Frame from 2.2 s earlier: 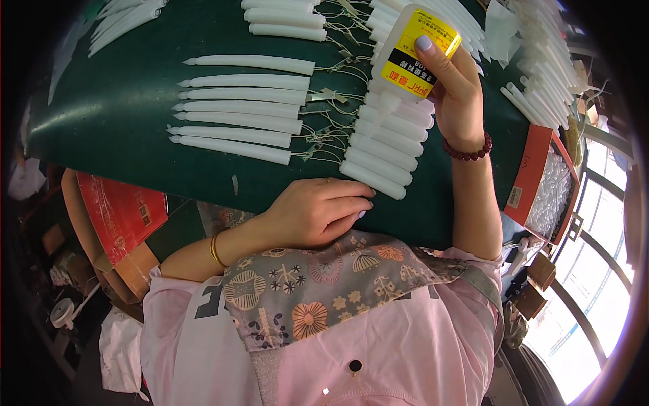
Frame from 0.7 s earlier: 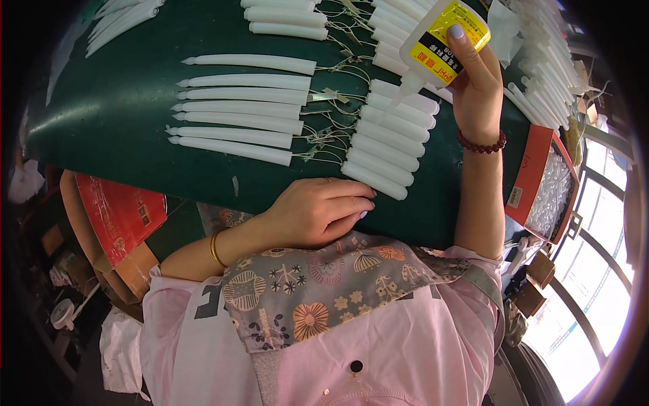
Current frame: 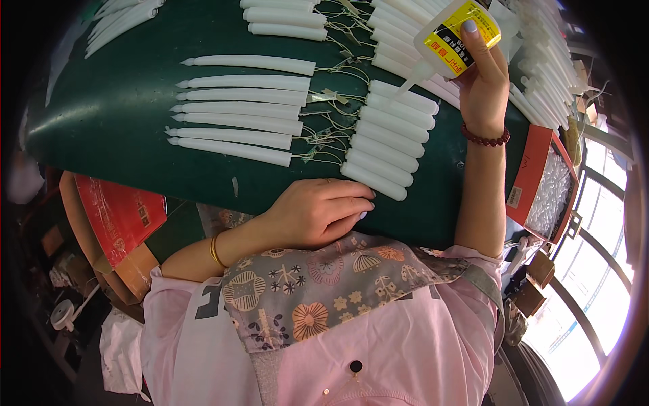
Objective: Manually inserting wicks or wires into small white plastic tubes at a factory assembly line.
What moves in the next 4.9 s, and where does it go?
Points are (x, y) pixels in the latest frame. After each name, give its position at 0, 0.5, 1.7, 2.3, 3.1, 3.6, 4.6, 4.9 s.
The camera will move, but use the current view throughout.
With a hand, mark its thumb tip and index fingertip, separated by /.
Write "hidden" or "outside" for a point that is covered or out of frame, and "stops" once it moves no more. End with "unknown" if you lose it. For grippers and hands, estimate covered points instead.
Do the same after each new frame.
glue bottle with yellow label: (456, 39) (462, 34) (481, 32) (511, 36) (481, 1) hidden hidden hidden
white two-part wired LED candle: (280, 158) (280, 158) (280, 158) (280, 158) (280, 158) (280, 158) (282, 174) (284, 189)
left hand: (357, 215)/(367, 207) (356, 215)/(368, 207) (356, 215)/(368, 207) (351, 210)/(366, 205) (365, 189)/(373, 186) (357, 218)/(365, 215) (298, 185)/(296, 165) (298, 190)/(300, 180)
right hand: (477, 30)/(455, 23) (481, 25)/(458, 21) (498, 26)/(481, 20) (521, 43)/(514, 24) (488, 4)/outside (494, 11)/outside (341, 202)/(330, 153) (329, 195)/(323, 178)

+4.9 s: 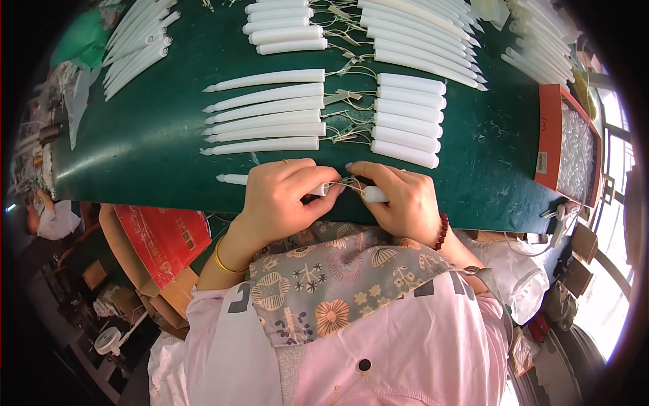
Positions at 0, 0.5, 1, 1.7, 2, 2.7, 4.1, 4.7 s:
white two-part wired LED candle: (319, 189) (321, 186) (323, 187) (312, 195) (314, 196) (339, 189) (343, 203) (339, 203)
left hand: (333, 188)/(333, 176) (317, 193)/(326, 166) (321, 206)/(318, 177) (333, 207)/(303, 191) (326, 201)/(303, 191) (333, 198)/(336, 174) (348, 213)/(350, 194) (342, 215)/(344, 191)
right hand: (362, 189)/(354, 173) (354, 191)/(354, 195) (343, 196)/(349, 196) (345, 221)/(337, 182) (353, 214)/(341, 183) (379, 205)/(357, 184) (374, 221)/(381, 203) (380, 210)/(382, 189)

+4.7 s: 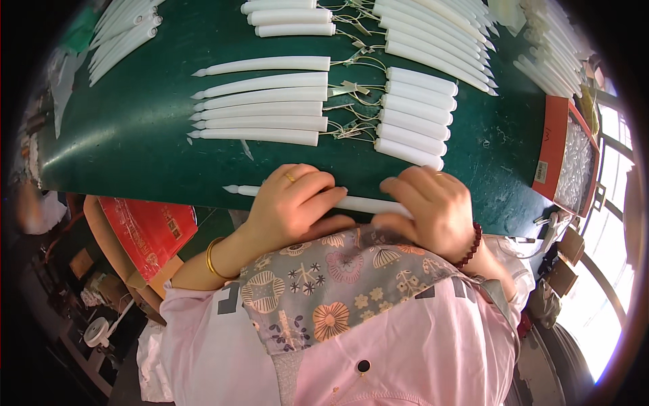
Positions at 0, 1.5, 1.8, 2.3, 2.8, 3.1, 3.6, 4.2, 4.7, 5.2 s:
white two-part wired LED candle: (308, 138) (318, 152) (324, 162) (318, 152) (331, 180) (333, 181) (330, 187) (310, 181) (325, 154) (338, 184)
left hand: (341, 213)/(346, 190) (343, 161)/(344, 126) (334, 163)/(353, 137) (323, 166)/(338, 136) (318, 182)/(348, 147) (321, 185)/(348, 151) (335, 203)/(334, 166) (331, 187)/(297, 179) (314, 167)/(330, 134) (327, 193)/(334, 169)
right hand: (382, 212)/(386, 191) (373, 163)/(371, 139) (371, 166)/(370, 154) (380, 172)/(379, 161) (372, 198)/(376, 192) (373, 200)/(376, 195) (344, 207)/(358, 184) (351, 211)/(345, 148) (370, 183)/(349, 150) (383, 207)/(361, 183)

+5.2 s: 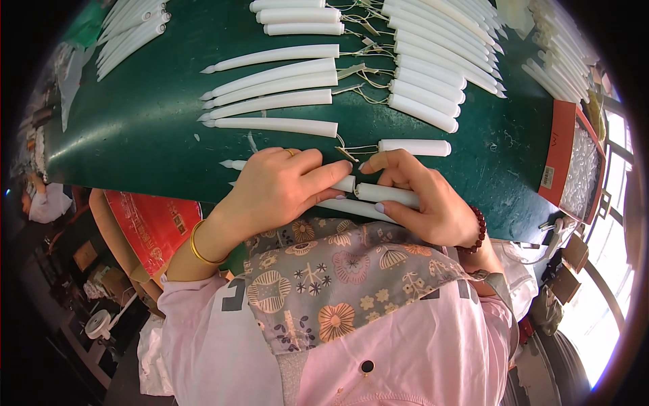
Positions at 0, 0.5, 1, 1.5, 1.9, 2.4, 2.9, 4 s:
white two-part wired LED candle: (343, 184) (350, 183) (352, 197) (358, 183) (338, 181) stops
white two-part wired LED candle: (327, 129) (327, 129) (327, 129) (327, 129) (329, 128) (326, 128) (346, 163) (347, 143)
left hand: (332, 193)/(339, 168) (339, 193)/(343, 170) (342, 205)/(345, 180) (348, 192)/(352, 170) (338, 169)/(334, 137) (327, 136)/(331, 116) (340, 171)/(349, 142) (340, 157)/(351, 130)
right hand: (388, 208)/(366, 183) (379, 206)/(372, 185) (374, 211)/(369, 187) (374, 203)/(372, 176) (403, 166)/(402, 141) (375, 168)/(380, 133) (376, 177)/(374, 168) (383, 165)/(365, 141)

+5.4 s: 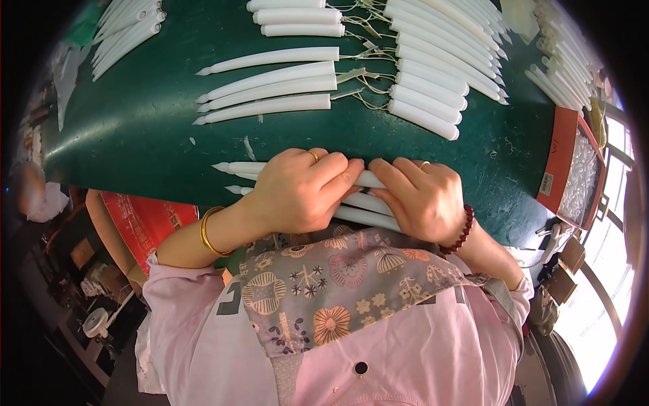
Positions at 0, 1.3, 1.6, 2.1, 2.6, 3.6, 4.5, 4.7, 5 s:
white two-part wired LED candle: (360, 179) (367, 165) (355, 155) (354, 169) stops
white two-part wired LED candle: (320, 101) (320, 101) (320, 101) (324, 129) (354, 154) (357, 161) (346, 136) (348, 140) (344, 127)
left hand: (342, 189)/(358, 165) (348, 177)/(362, 147) (333, 164)/(340, 141) (334, 137)/(332, 120) (344, 158)/(376, 144) (343, 170)/(371, 142) (343, 148)/(346, 128) (344, 154)/(351, 127) (342, 144)/(345, 116)
right hand: (374, 191)/(375, 166) (385, 190)/(394, 162) (393, 178)/(399, 161) (411, 149)/(406, 123) (397, 147)/(400, 134) (386, 180)/(393, 173) (383, 172)/(370, 143) (385, 165)/(371, 139) (381, 164)/(374, 139)

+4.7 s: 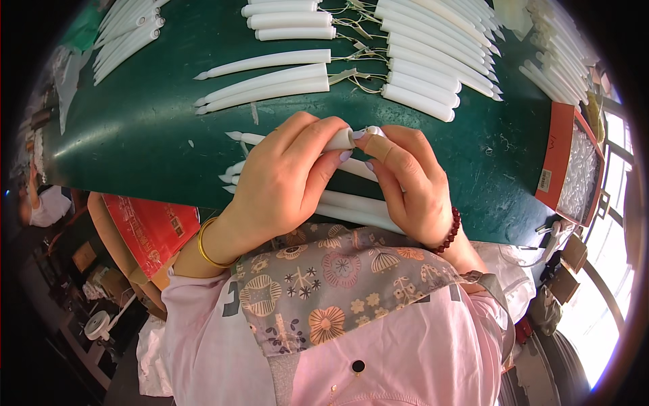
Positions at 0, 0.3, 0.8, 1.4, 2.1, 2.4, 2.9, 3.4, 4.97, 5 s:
white two-part wired LED candle: (341, 139) (336, 127) (337, 131) (350, 155) (354, 175) (357, 176) (360, 158) (350, 170) stops
white two-part wired LED candle: (319, 85) (319, 85) (319, 85) (319, 85) (319, 85) (319, 85) (319, 85) (321, 88) (357, 129) (357, 129)
left hand: (337, 153)/(343, 127) (335, 143)/(337, 116) (328, 142)/(339, 117) (335, 164)/(350, 139) (340, 188)/(349, 164) (339, 186)/(350, 162) (351, 167)/(360, 143) (328, 121)/(332, 96) (345, 132)/(383, 106) (345, 134)/(382, 107)
right hand: (379, 163)/(363, 137) (375, 162)/(366, 138) (383, 155)/(358, 132) (384, 176)/(374, 144) (371, 192)/(375, 172) (367, 194)/(370, 171) (373, 173)/(375, 146) (414, 127)/(407, 100) (380, 140)/(392, 120) (382, 141)/(394, 121)

